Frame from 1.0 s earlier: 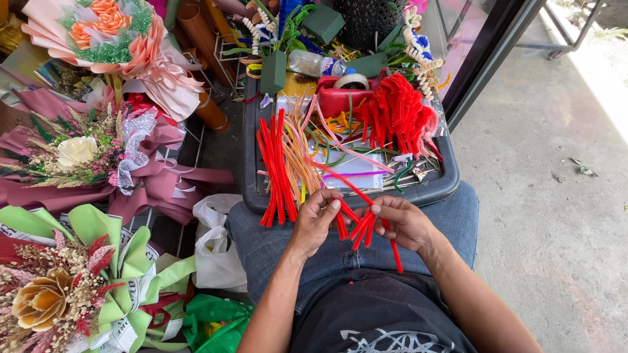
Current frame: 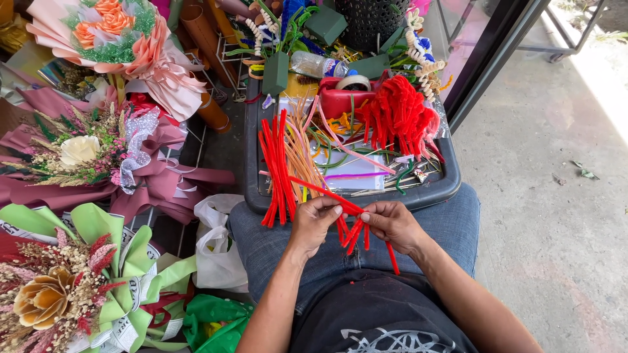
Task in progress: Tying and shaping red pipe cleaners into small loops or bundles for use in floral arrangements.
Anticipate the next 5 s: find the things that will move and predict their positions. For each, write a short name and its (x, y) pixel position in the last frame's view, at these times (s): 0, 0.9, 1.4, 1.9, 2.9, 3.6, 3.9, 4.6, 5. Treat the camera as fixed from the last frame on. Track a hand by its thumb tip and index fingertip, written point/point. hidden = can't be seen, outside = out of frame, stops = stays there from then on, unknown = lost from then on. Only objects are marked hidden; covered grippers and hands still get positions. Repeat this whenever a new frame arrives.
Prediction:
red pipe cleaner bundle: (353, 218) (351, 218) (350, 208) (356, 214) (358, 220) (337, 209) (349, 219) (365, 225) (366, 229)
left hand: (345, 209)/(344, 202) (340, 207)/(337, 200) (345, 200)/(347, 191) (357, 208)/(361, 205) (357, 220)/(357, 227) (335, 208)/(337, 216) (350, 221)/(354, 223) (364, 240)/(363, 254) (363, 244)/(362, 256)
right hand: (360, 215)/(360, 218) (359, 216)/(359, 216) (352, 212)/(351, 213) (359, 216)/(357, 215) (361, 219)/(363, 214) (381, 227)/(376, 228) (401, 191)/(403, 188) (359, 176)/(355, 178) (357, 182)/(355, 185)

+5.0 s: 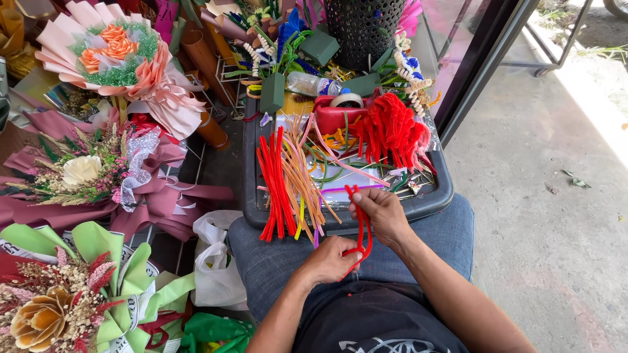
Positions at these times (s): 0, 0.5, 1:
red pipe cleaner bundle: (364, 240) (371, 216) (367, 220)
left hand: (362, 255)/(361, 268) (371, 223)/(376, 236) (363, 223)/(364, 244)
right hand: (354, 194)/(352, 197) (390, 152)/(385, 152) (381, 173)/(378, 179)

